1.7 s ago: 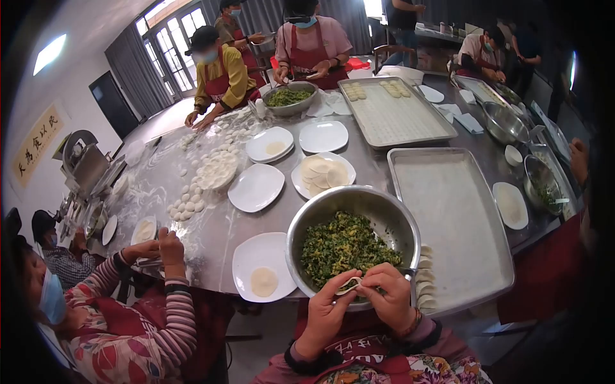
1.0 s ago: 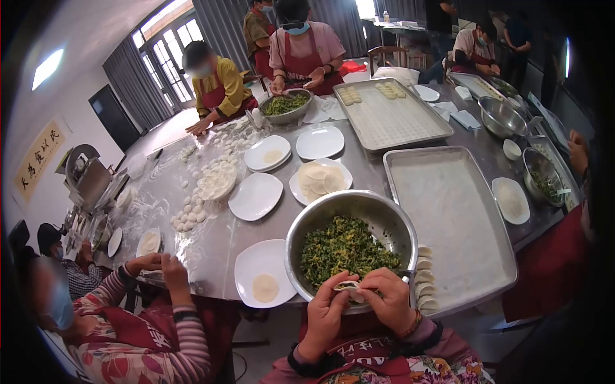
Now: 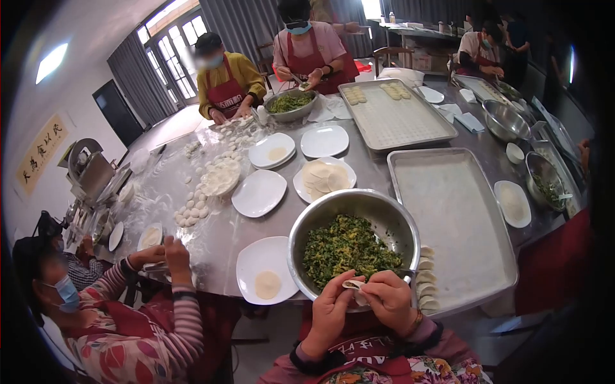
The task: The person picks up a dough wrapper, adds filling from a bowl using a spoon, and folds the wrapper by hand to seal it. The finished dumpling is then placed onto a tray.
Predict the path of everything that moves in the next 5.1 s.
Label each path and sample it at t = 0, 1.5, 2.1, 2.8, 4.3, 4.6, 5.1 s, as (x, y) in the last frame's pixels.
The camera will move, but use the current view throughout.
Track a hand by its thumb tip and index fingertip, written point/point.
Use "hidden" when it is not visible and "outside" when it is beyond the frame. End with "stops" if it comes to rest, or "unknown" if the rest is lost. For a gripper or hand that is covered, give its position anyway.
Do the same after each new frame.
folded dumpling: (356, 289) (361, 291) (361, 290) (365, 289) (370, 292) (363, 292) (364, 280)
left hand: (351, 292)/(350, 270) (358, 295)/(359, 274) (362, 300)/(361, 276) (364, 298)/(359, 269) (372, 294)/(371, 281) (373, 294)/(370, 281) (353, 290)/(356, 272)
right hand: (364, 292)/(364, 286) (363, 289)/(367, 280) (362, 290)/(366, 284) (363, 295)/(366, 278) (370, 295)/(362, 289) (364, 292)/(357, 283) (363, 285)/(361, 264)

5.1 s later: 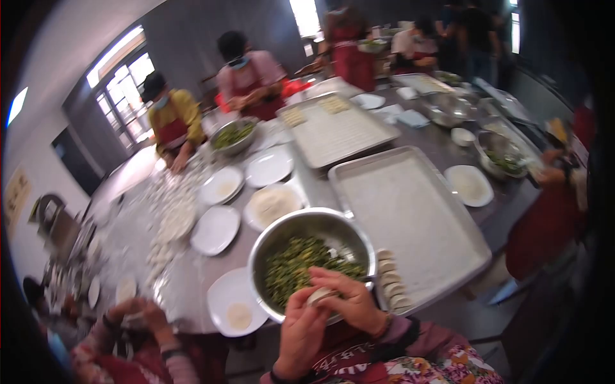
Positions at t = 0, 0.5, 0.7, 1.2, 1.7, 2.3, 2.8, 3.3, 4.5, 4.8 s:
left hand: (312, 307)/(311, 289) (296, 303)/(314, 287) (297, 303)/(315, 288) (299, 302)/(321, 290) (295, 304)/(317, 289) (296, 302)/(321, 288) (296, 301)/(324, 289) (303, 301)/(326, 289) (306, 298)/(332, 301) (309, 300)/(333, 306)
right hand: (321, 300)/(314, 281) (321, 303)/(319, 276) (324, 296)/(317, 279) (327, 301)/(321, 291) (330, 305)/(330, 282) (334, 295)/(334, 287) (332, 297)/(328, 290) (327, 304)/(320, 297) (323, 321)/(319, 319) (320, 327)/(316, 322)

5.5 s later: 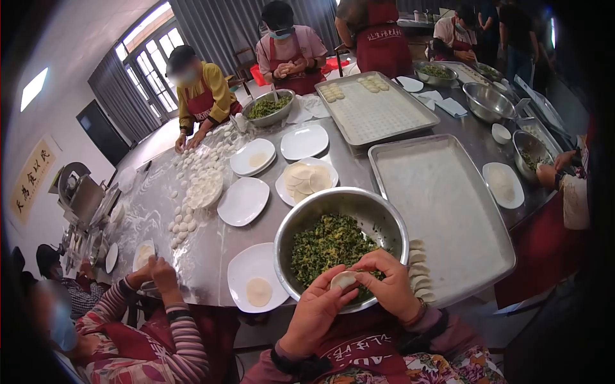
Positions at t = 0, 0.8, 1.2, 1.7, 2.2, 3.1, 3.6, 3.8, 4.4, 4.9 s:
folded dumpling: (344, 280) (340, 286) (344, 289) (346, 298) (344, 301) (348, 295) (346, 290) (346, 287) (369, 268) (425, 207)
left hand: (335, 284)/(344, 267) (342, 292)/(345, 272) (345, 296)/(349, 275) (329, 286)/(352, 276) (330, 288)/(352, 280) (330, 281)/(354, 278) (312, 276)/(349, 264) (306, 274)/(348, 264) (351, 246)/(369, 238) (342, 270)/(346, 242)
right hand: (359, 273)/(358, 266) (350, 286)/(351, 278) (355, 288)/(357, 283) (349, 296)/(342, 289) (348, 302)/(340, 296) (349, 307)/(336, 276) (349, 287)/(338, 270) (347, 292)/(343, 263) (372, 271)/(368, 256) (423, 208)/(423, 204)

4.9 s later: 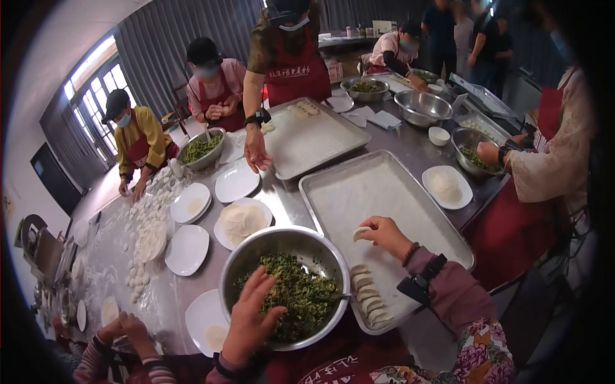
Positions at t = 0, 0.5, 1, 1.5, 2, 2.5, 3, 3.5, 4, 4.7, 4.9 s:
folded dumpling: (361, 232) (351, 258) (352, 258) (351, 258) (356, 263) stops
round dough wrapper: (218, 337) (218, 337) (218, 337) (218, 337) (218, 337) (218, 337) (218, 337) (218, 339) (210, 328) (231, 341) (235, 338)
flat metal filling spoon: (339, 297) (339, 297) (339, 297) (339, 297) (339, 297) (339, 297) (339, 297) (323, 301) (326, 298) (294, 259) (313, 276)
left hand: (282, 311)/(279, 285) (230, 343)/(228, 332) (233, 348)/(230, 339) (242, 352)/(240, 343) (231, 354)/(228, 345) (198, 352)/(194, 347) (213, 330)/(212, 326) (209, 332)/(207, 328) (207, 335)/(205, 333) (224, 344)/(221, 331) (222, 344)/(223, 329)
right hand: (358, 234)/(358, 229) (353, 255)/(351, 250) (357, 254)/(354, 250) (356, 254)/(353, 251) (378, 323)/(381, 314) (387, 341)/(389, 335) (383, 315)/(382, 297) (321, 307)/(315, 300) (321, 303)/(322, 300) (299, 256)/(296, 254) (318, 270)/(314, 269)

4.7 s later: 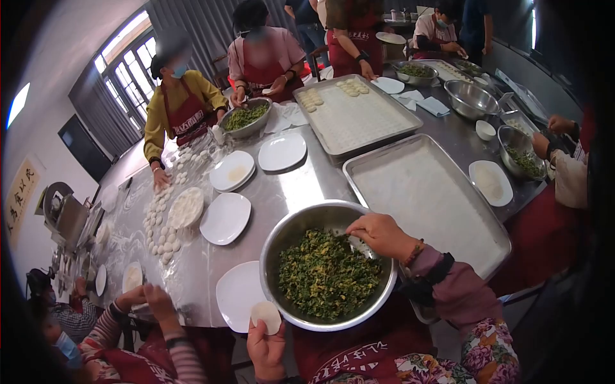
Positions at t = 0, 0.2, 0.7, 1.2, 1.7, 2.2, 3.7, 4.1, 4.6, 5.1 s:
round dough wrapper: (265, 318) (272, 315) (290, 297) (331, 273) (311, 280) (314, 284) (324, 294) (342, 302) (328, 301) (280, 322)
flat metal filling spoon: (344, 236) (362, 255) (372, 253) (353, 272) (356, 265) (371, 263) (388, 288) stops
left hand: (258, 320)/(256, 305) (258, 321)/(260, 304) (264, 304)/(282, 284) (300, 267)/(328, 252) (276, 279)/(307, 261) (276, 283)/(310, 266) (290, 288)/(318, 275) (312, 294)/(340, 284) (295, 295)/(323, 283) (256, 322)/(272, 308)
right hand: (354, 233)/(349, 231) (372, 249)/(367, 248) (383, 242)/(375, 245) (375, 295)/(366, 285) (380, 265)/(370, 261) (389, 258)/(379, 257) (388, 299)/(385, 283) (368, 284)/(363, 273) (360, 270)/(358, 267) (327, 210)/(329, 212)

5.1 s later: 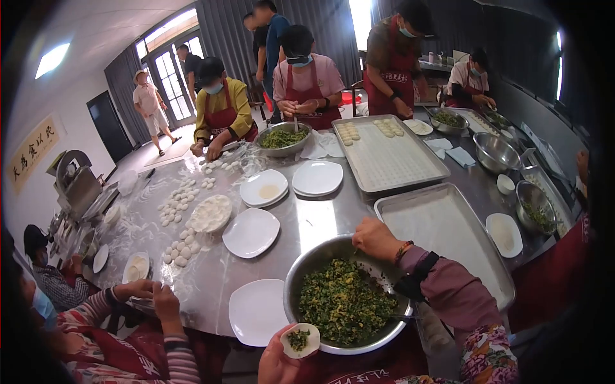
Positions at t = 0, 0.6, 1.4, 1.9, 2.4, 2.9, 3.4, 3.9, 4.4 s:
round dough wrapper: (300, 341) (324, 325) (294, 326) (305, 328) (315, 330) (323, 326) (347, 315) (340, 317) (343, 321)
flat metal filling spoon: (402, 317) (402, 317) (402, 317) (404, 306) (396, 304) (398, 301) (384, 305) (376, 310) (379, 310)
left hand: (276, 337)/(294, 326) (285, 318)/(318, 307) (262, 327)/(286, 313) unknown
right hand: (358, 243)/(359, 245) (380, 288)/(375, 279) (422, 322)/(429, 301) (416, 308)/(415, 304) (410, 303)/(407, 300) (414, 295)/(407, 294) (416, 310)/(410, 304) (409, 318)/(405, 310) (404, 301)/(395, 301)

